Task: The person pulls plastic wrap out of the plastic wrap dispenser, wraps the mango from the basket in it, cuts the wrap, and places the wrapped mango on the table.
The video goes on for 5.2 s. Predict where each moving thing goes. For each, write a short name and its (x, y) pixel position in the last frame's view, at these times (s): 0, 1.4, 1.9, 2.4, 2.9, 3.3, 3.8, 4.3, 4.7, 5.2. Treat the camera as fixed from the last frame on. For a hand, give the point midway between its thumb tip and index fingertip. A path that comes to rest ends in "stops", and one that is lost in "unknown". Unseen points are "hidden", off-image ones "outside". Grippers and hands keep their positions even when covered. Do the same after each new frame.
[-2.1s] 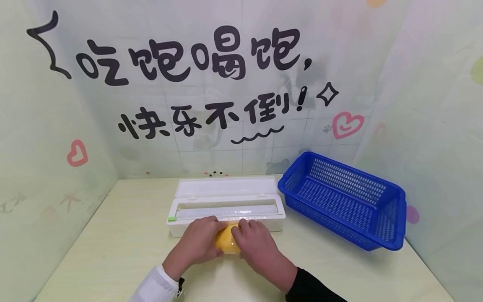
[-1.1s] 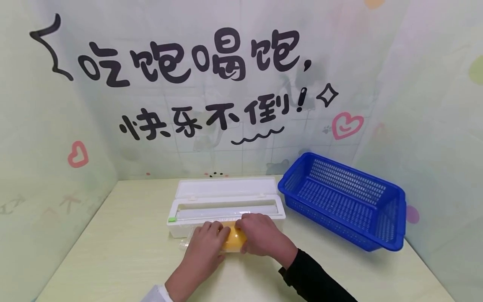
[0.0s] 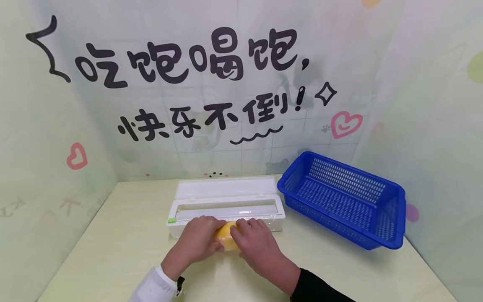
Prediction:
left hand: (219, 237) (216, 240) (211, 238) (211, 239) (211, 242) (212, 247) (213, 243) (215, 248) (215, 249) (214, 244)

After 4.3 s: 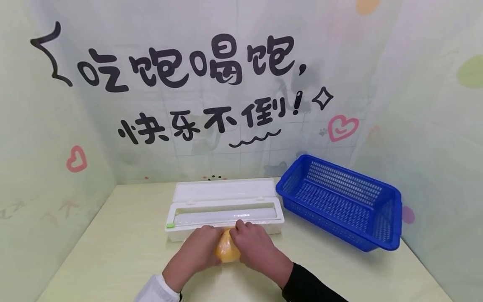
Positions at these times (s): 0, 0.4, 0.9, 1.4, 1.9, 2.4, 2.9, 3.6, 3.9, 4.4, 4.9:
left hand: (215, 249) (214, 251) (213, 245) (214, 246) (212, 245) (214, 246) (217, 248) (217, 243) (216, 241) (217, 237) (218, 236)

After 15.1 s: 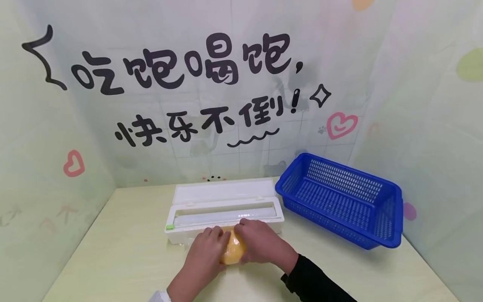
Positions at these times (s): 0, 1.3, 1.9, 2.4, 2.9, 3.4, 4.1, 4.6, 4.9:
yellow mango: (231, 247) (228, 242) (228, 244) (228, 246) (227, 247) (225, 247) (214, 254) stops
clear plastic wrap sheet: (229, 229) (229, 226) (229, 227) (229, 229) (225, 231) (223, 230) (195, 248) stops
left hand: (219, 250) (219, 243) (221, 245) (221, 249) (216, 249) (215, 247) (175, 225) stops
right hand: (232, 249) (230, 245) (229, 246) (230, 248) (229, 249) (228, 250) (184, 224) (167, 223) (167, 225)

